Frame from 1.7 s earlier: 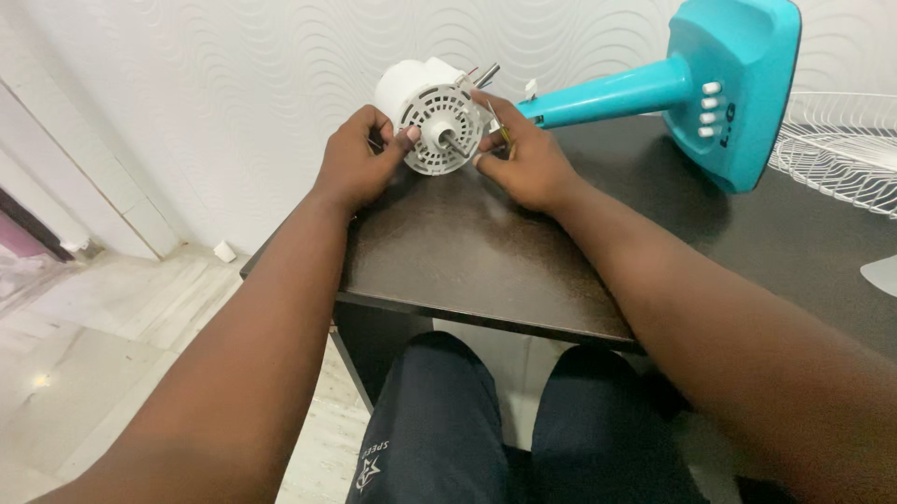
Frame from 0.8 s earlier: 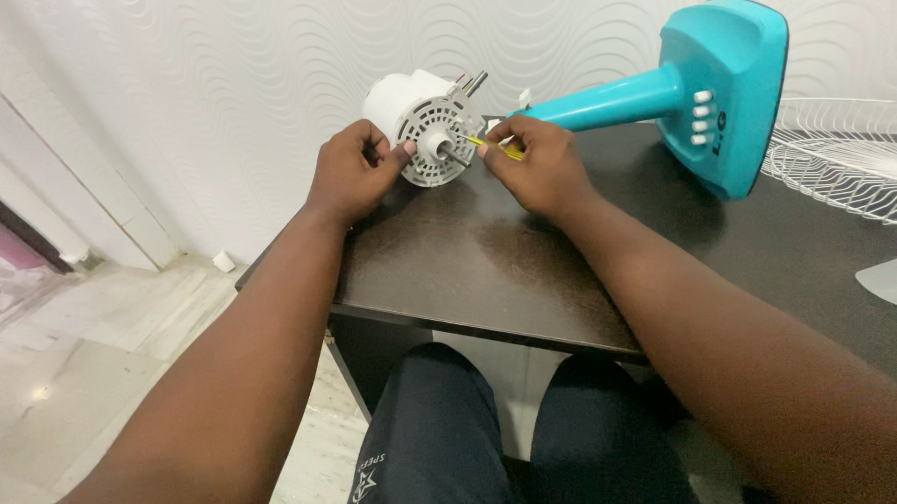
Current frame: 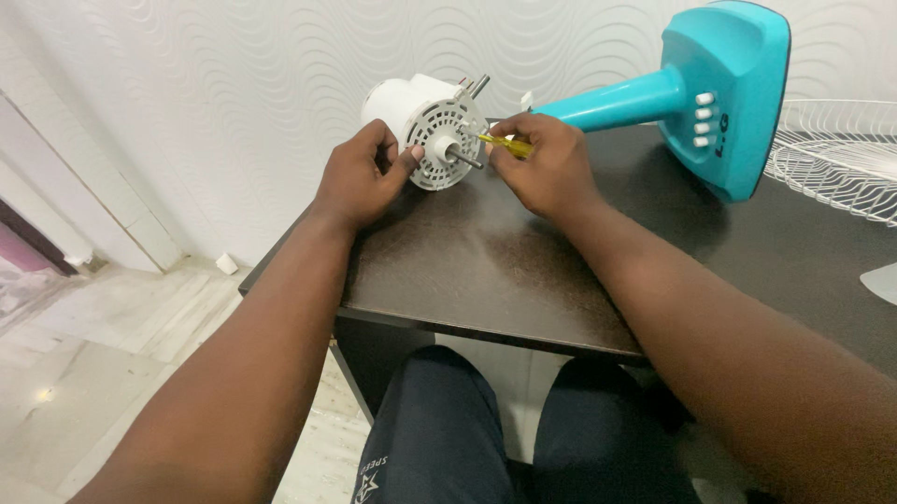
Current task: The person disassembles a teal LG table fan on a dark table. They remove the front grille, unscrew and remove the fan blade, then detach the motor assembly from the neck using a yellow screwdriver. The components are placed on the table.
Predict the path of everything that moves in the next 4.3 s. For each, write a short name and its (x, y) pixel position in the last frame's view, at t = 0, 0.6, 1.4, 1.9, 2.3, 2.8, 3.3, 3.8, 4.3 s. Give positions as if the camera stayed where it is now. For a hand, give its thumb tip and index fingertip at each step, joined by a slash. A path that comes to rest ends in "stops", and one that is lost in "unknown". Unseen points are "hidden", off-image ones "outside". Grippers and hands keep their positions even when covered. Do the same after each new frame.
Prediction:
left hand: (418, 153)/(388, 162) (426, 160)/(346, 107) (433, 165)/(375, 132) stops
right hand: (491, 145)/(498, 132) (491, 136)/(497, 134) (493, 133)/(517, 160) (489, 142)/(502, 132) (503, 120)/(518, 149) (488, 144)/(498, 130) (491, 134)/(499, 100) (487, 142)/(489, 106) (490, 137)/(501, 136)

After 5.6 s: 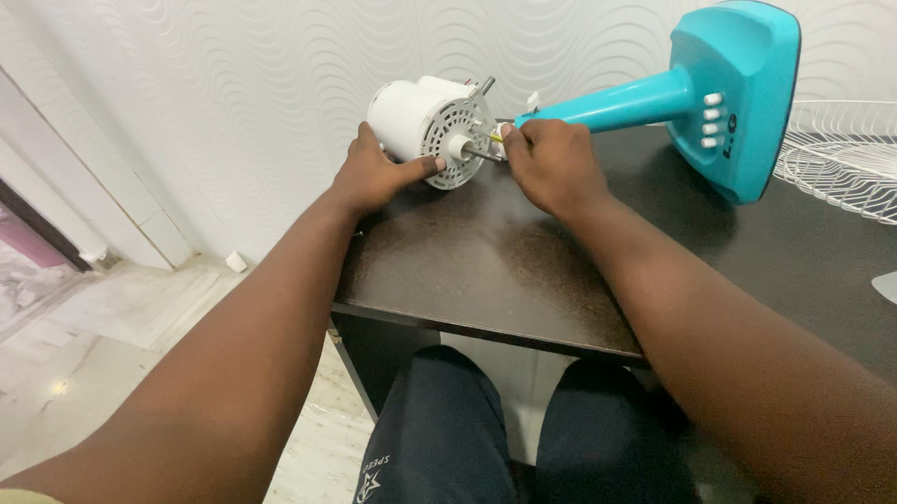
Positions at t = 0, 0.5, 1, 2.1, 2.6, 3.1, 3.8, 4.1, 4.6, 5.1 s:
right hand: (507, 130)/(521, 152) (502, 146)/(506, 133) (507, 131)/(524, 97) (510, 128)/(518, 105) (508, 121)/(520, 100) (507, 125)/(518, 109) (508, 138)/(519, 99) (519, 114)/(524, 109) (515, 115)/(523, 106) (513, 126)/(522, 109)

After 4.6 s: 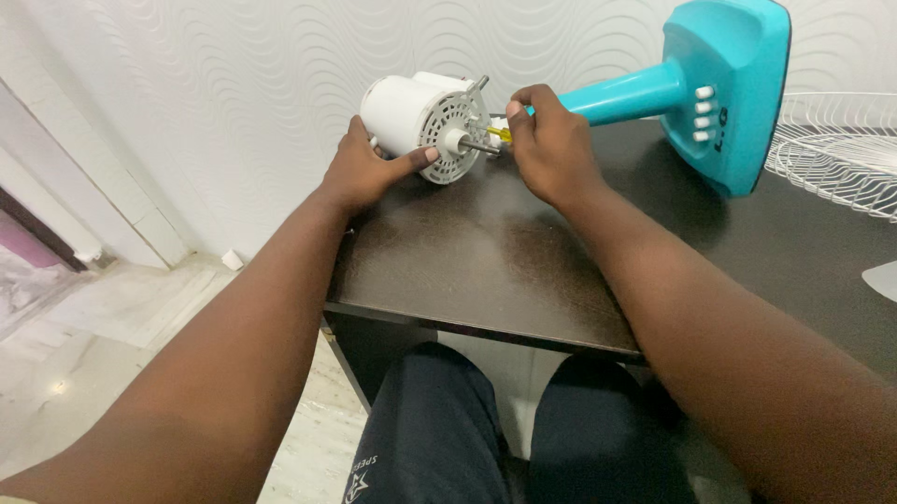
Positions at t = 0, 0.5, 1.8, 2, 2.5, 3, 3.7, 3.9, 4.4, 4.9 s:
yellow screwdriver: (506, 134) (502, 136) (508, 119) (512, 117) (513, 113) (519, 114) (523, 89) (518, 93) (509, 95) (522, 88)
left hand: (435, 156)/(379, 122) (434, 156)/(380, 125) (438, 166)/(387, 120) (439, 169)/(390, 116) (442, 173)/(391, 117) (431, 161)/(379, 114) (431, 160)/(384, 107) (434, 161)/(382, 110) (435, 162)/(391, 105) (435, 162)/(389, 105)
right hand: (506, 110)/(513, 102) (504, 122)/(513, 104) (480, 131)/(489, 145) (483, 133)/(492, 141) (488, 135)/(503, 137) (516, 120)/(526, 105) (514, 72)/(514, 87) (503, 80)/(504, 95) (492, 86)/(503, 97) (504, 76)/(510, 87)

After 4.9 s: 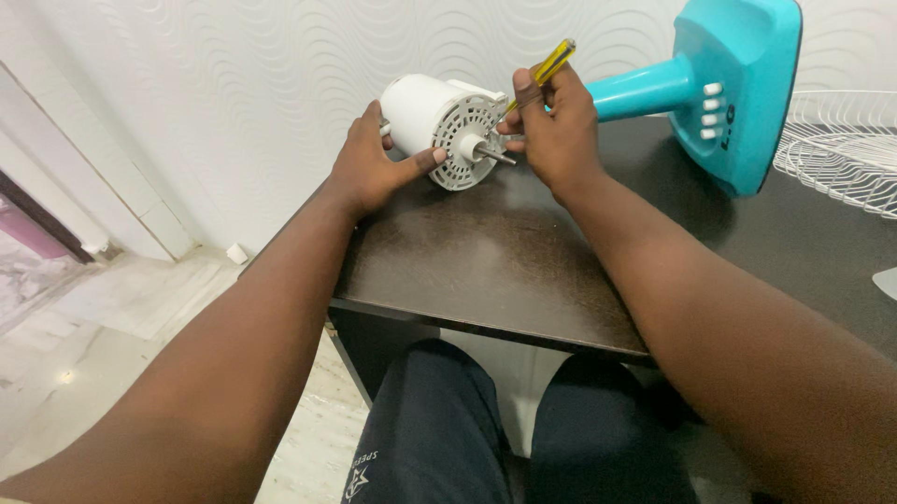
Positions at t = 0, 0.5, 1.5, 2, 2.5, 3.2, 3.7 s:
yellow screwdriver: (533, 84) (533, 86) (532, 90) (528, 110) (521, 123) (517, 129) (508, 131)
left hand: (443, 158)/(397, 100) (444, 157)/(397, 101) (439, 158)/(381, 107) (438, 154)/(370, 110) (436, 153)/(365, 109) (436, 154)/(371, 111) (437, 154)/(375, 112)
right hand: (515, 72)/(520, 83) (515, 75)/(509, 106) (509, 85)/(504, 96) (519, 98)/(522, 103) (524, 117)/(531, 120) (521, 114)/(522, 129) (508, 129)/(517, 121)

